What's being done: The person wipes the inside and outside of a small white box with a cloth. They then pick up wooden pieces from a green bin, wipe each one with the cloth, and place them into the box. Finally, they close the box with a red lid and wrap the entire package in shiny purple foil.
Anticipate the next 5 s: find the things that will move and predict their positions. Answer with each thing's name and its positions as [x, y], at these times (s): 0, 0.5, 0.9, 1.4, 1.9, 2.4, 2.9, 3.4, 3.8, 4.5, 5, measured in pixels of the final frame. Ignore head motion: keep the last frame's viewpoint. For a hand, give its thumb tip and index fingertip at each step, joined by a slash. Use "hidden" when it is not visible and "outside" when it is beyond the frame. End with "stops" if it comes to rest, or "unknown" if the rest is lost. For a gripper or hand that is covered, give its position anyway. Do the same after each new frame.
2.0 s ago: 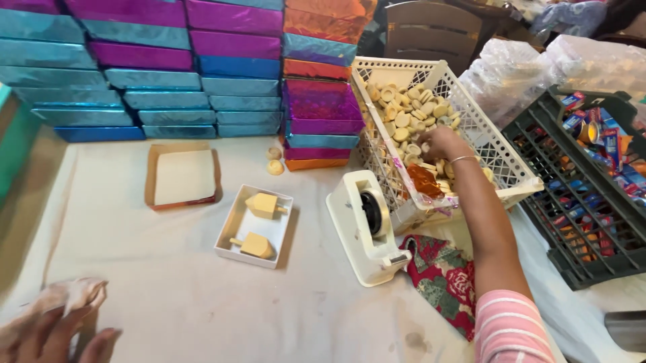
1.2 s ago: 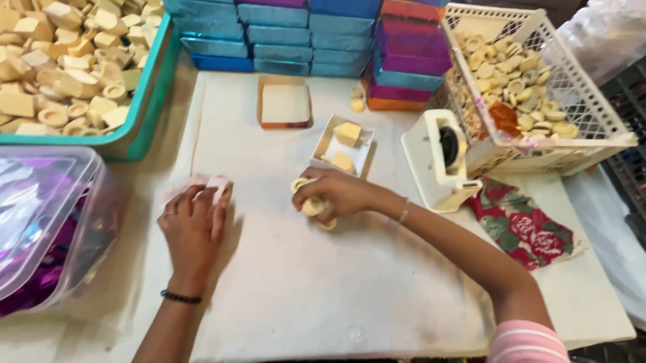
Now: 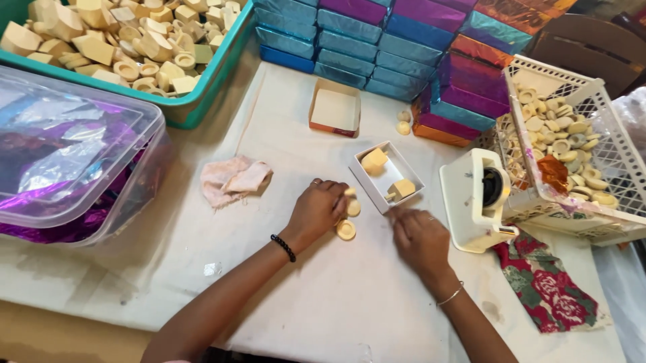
pale pink cloth: [234, 179] [204, 174] [369, 235] [397, 205] [353, 209] [357, 223] [370, 206] [367, 219] [330, 256] [318, 260] [312, 261]
round wooden disc: [315, 203] [315, 203] [315, 203] [321, 203] [345, 208] [349, 209] [353, 210] [367, 228] [359, 189] [394, 172] [403, 179]
round wooden disc: [349, 192] [325, 190] stops
left hand: [344, 202]/[345, 192] [264, 167]/[252, 153] [352, 226]/[364, 212] [324, 219]/[326, 198] [346, 230]/[347, 192] [346, 239]/[356, 230] [345, 220]/[351, 209] [355, 242]/[360, 214] [351, 206]/[356, 179] [384, 188]/[405, 167] [381, 178]/[388, 170]
right hand: [399, 220]/[398, 213] [372, 227]/[370, 219] [375, 240]/[373, 220] [406, 215]/[407, 201] [358, 225]/[358, 216] [355, 225]/[354, 223] [371, 220]/[375, 209] [359, 224]/[351, 224] [323, 249]/[325, 244] [315, 268]/[321, 260] [311, 269]/[313, 260]

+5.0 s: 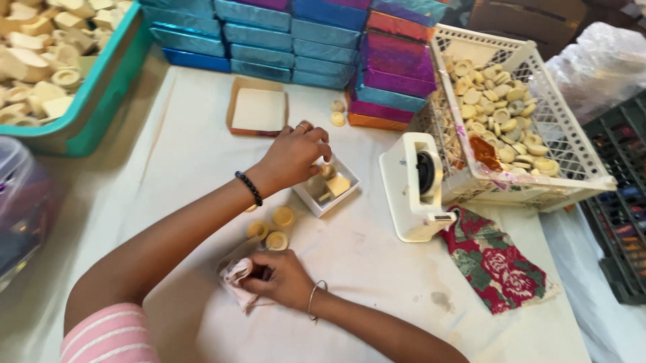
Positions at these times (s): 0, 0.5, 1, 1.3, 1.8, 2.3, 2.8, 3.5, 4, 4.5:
pale pink cloth: [238, 277] [246, 269] [283, 235] [284, 228] [279, 223] [295, 230] [290, 227] [242, 310] [247, 309] [225, 310]
round wooden disc: [250, 208] [251, 200] [272, 230] [273, 228] [286, 238] [291, 245] [291, 242] [296, 200] [323, 189] [318, 187]
left hand: [314, 173]/[321, 163] [255, 214]/[255, 192] [272, 240]/[280, 213] [274, 238]/[277, 204] [280, 251]/[285, 232] [286, 255]/[290, 237] [281, 257]/[282, 244] [278, 205]/[288, 190] [326, 175]/[330, 177] [309, 190]/[306, 188]
right hand: [242, 285]/[244, 274] [259, 266]/[253, 260] [299, 244]/[285, 227] [290, 242]/[287, 225] [299, 238]/[300, 223] [304, 244]/[306, 228] [301, 245]/[303, 229] [244, 299]/[244, 286] [248, 299]/[246, 286] [240, 312]/[239, 303]

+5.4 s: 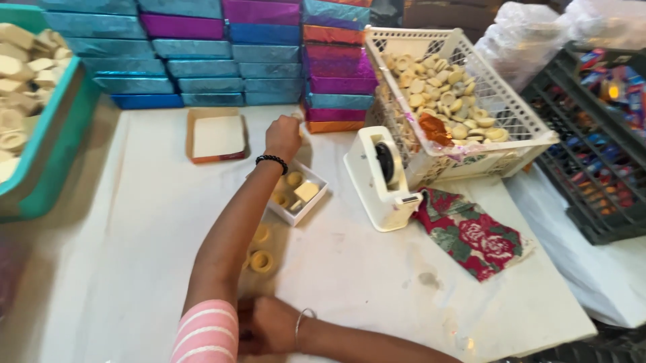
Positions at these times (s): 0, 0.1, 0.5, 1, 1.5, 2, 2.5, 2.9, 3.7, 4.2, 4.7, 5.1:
pale pink cloth: [221, 295] [223, 290] [231, 273] [254, 244] [259, 276] [259, 252] [262, 281] [259, 284] [241, 298] [239, 305] stops
round wooden disc: [298, 118] [297, 124] [224, 207] [244, 247] [249, 255] [254, 258] [256, 252] [250, 255] [280, 174] [288, 176] [294, 177] [292, 179]
left hand: [295, 132]/[297, 128] [292, 135]/[291, 127] [222, 220]/[214, 197] [243, 261]/[242, 236] [245, 271]/[245, 252] [251, 270]/[249, 252] [246, 271]/[246, 257] [243, 267]/[243, 250] [277, 174]/[283, 162] [291, 176]/[298, 176] [290, 183]/[293, 177] [286, 187]/[292, 171]
right hand: [237, 348]/[235, 337] [233, 346]/[225, 335] [244, 267]/[242, 254] [262, 248]/[259, 237] [263, 254]/[256, 244] [265, 252]/[261, 236] [266, 251]/[259, 249] [263, 256]/[260, 256] [241, 286]/[241, 275] [238, 296]/[238, 286] [236, 300]/[235, 288] [234, 303]/[232, 292]

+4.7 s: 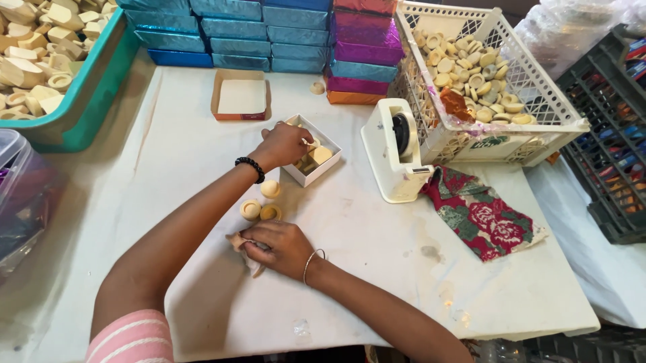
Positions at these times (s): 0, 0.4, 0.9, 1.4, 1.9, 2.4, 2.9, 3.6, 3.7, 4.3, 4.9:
pale pink cloth: [246, 252] [244, 253] [243, 254] [256, 252] [253, 257] [251, 264] [251, 265] [251, 267] [250, 266] [294, 225] [329, 193]
red and orange box lid: [241, 96] [241, 96] [241, 96] [239, 95] [260, 82] [278, 120] [291, 134] [304, 140] [308, 144] [299, 149] [299, 150]
round wooden disc: [311, 144] [309, 144] [299, 152] [299, 152] [299, 152] hidden hidden hidden hidden hidden hidden
left hand: [307, 149]/[311, 144] [303, 152]/[310, 137] [294, 136]/[307, 135] [233, 121]/[242, 120] [271, 95]/[262, 62] [304, 134]/[284, 115] [368, 193]/[342, 172] [320, 157]/[303, 123] [318, 164]/[309, 131] [283, 173]/[274, 145] [283, 208]/[273, 183]
right hand: [246, 247]/[246, 236] [245, 249]/[244, 239] [244, 250]/[243, 240] [257, 238]/[247, 236] [254, 241]/[243, 238] [252, 245]/[242, 241] [246, 265]/[232, 246] [250, 248]/[237, 245] [251, 248]/[238, 244] [304, 207]/[301, 202] [318, 188]/[323, 190]

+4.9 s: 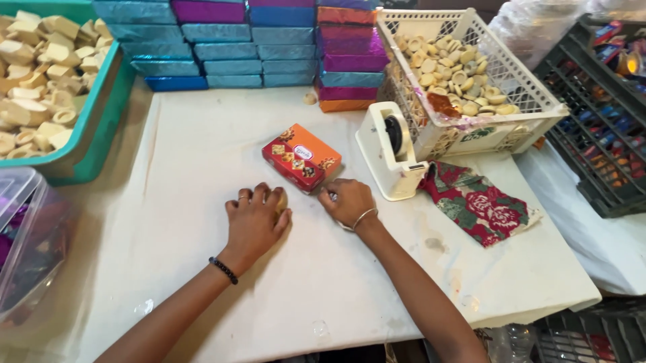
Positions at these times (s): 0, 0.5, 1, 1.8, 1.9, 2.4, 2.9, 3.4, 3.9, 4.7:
pale pink cloth: [333, 196] [329, 193] [338, 182] hidden hidden hidden hidden [327, 202] [328, 204] [347, 187]
red and orange box lid: [301, 157] [301, 157] [300, 154] [299, 153] [298, 154] [299, 155] [298, 159] [280, 192] [285, 196] [278, 189]
round wooden disc: [280, 202] [264, 181] [269, 103] [281, 107] stops
pair of round wooden discs: [269, 217] [269, 217] [269, 217] [269, 217] [269, 217] [229, 205] [197, 194] [269, 133] [320, 126] [297, 118]
left hand: [290, 215]/[278, 191] [264, 185]/[265, 175] [259, 110]/[269, 102] [261, 126]/[263, 114] [253, 149]/[250, 140] [268, 234]/[283, 221] [193, 207]/[201, 194] [272, 145]/[275, 128] [320, 136]/[328, 116] [260, 226]/[242, 168]
right hand: [322, 192]/[327, 194] [320, 190]/[324, 192] [326, 177]/[332, 182] [307, 195]/[317, 158] [306, 195]/[316, 158] [308, 196]/[318, 159] [308, 199]/[316, 162] [311, 222]/[301, 185] [314, 226]/[302, 188] [343, 182]/[338, 160]

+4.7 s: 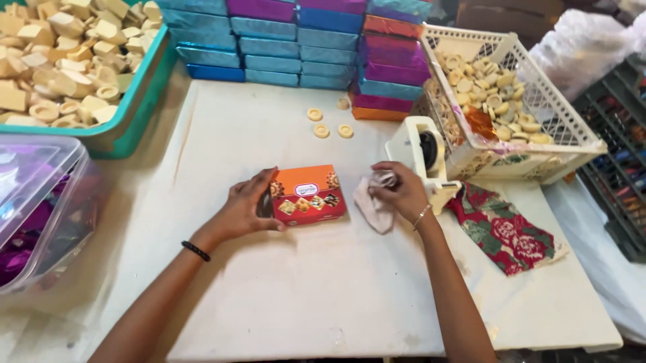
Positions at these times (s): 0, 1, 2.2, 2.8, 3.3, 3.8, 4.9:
pale pink cloth: [374, 202] [286, 201] [326, 182] [339, 202] [308, 205] [291, 189] [332, 188]
left hand: [286, 228]/[275, 169] [290, 227]/[256, 153] [294, 228]/[264, 155] [293, 229]/[270, 161] [294, 229]/[270, 162] [289, 227]/[258, 151] [295, 230]/[271, 159]
right hand: [371, 196]/[369, 173] [277, 225]/[272, 176] [318, 209]/[321, 165] [332, 234]/[338, 187] [310, 254]/[305, 206] [293, 219]/[278, 210] [323, 168]/[318, 166]

